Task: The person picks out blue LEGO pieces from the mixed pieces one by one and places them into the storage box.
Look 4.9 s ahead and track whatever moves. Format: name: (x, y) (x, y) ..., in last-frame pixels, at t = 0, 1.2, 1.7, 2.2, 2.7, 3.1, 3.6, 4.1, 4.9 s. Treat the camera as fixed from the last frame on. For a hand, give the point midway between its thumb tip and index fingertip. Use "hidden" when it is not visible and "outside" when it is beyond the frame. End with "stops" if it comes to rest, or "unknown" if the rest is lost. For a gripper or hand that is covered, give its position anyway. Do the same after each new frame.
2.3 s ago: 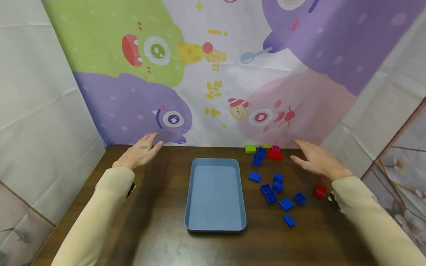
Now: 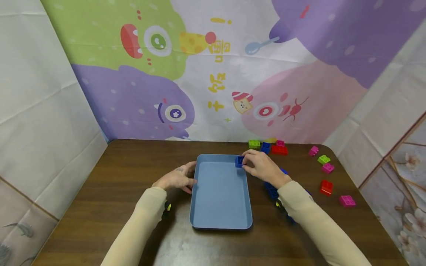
blue LEGO brick: (266, 147) (266, 147) (266, 147) (266, 147) (266, 147) (263, 149) (263, 158) (266, 158) (241, 171)
right hand: (240, 165) (230, 165) (231, 163) (251, 145) (254, 146) (258, 149) (259, 156) (258, 156) (236, 167)

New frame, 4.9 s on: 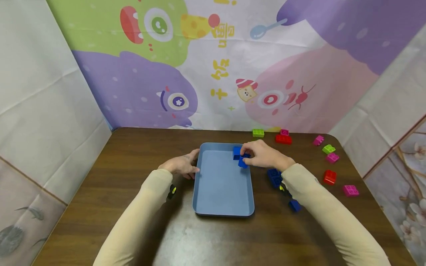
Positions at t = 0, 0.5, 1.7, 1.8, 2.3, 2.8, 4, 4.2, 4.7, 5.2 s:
blue LEGO brick: (244, 161) (239, 171) (238, 162) stops
right hand: (239, 157) (234, 164) (232, 164) (232, 163) (231, 161) (233, 154) (256, 162) (256, 164) (256, 166) (250, 160)

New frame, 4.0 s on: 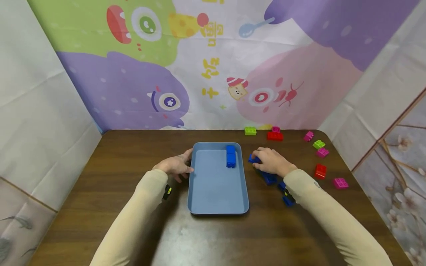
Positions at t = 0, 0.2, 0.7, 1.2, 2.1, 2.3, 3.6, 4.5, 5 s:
flat blue LEGO brick: (254, 159) (253, 160) (252, 163) (249, 157) (230, 180) (231, 178) (229, 173) stops
right hand: (249, 160) (249, 162) (249, 164) (243, 158) (226, 178) (227, 174) (227, 174) (244, 160) (269, 155)

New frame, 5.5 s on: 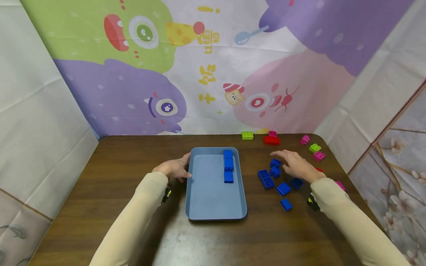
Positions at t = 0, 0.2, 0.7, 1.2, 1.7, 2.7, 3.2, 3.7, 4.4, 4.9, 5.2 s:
blue studded LEGO brick: (275, 163) (275, 163) (275, 164) (275, 159) (248, 168) (230, 187) (229, 188) (229, 185) stops
right hand: (272, 159) (272, 161) (271, 162) (270, 159) (245, 168) (228, 187) (228, 188) (229, 187) (229, 186) (255, 160) (270, 160)

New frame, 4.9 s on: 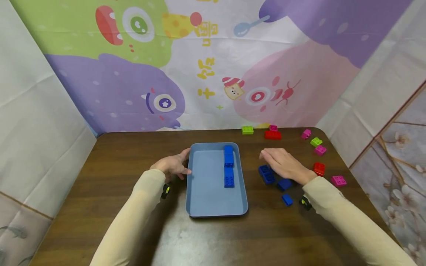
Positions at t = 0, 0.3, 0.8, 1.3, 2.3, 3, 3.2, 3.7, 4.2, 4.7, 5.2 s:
smooth blue LEGO brick: (285, 184) (285, 184) (285, 184) (283, 183) (241, 181) (230, 196) (230, 195) stops
right hand: (256, 156) (271, 156) (276, 174) (275, 183) (236, 180) (225, 195) (224, 194) (224, 194) (223, 193) (247, 162) (273, 186)

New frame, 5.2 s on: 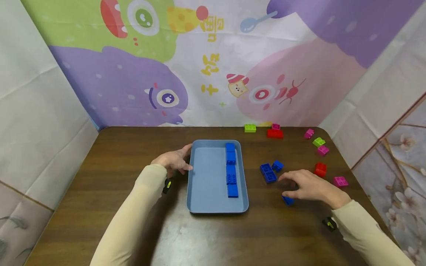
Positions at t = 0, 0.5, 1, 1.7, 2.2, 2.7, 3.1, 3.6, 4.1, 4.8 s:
dark blue hollow LEGO brick: (270, 177) (271, 177) (267, 178) (241, 186) (234, 201) stops
right hand: (275, 185) (265, 177) (259, 175) (236, 184) (231, 198) (229, 199) (230, 199) (230, 199) (230, 197) (258, 167)

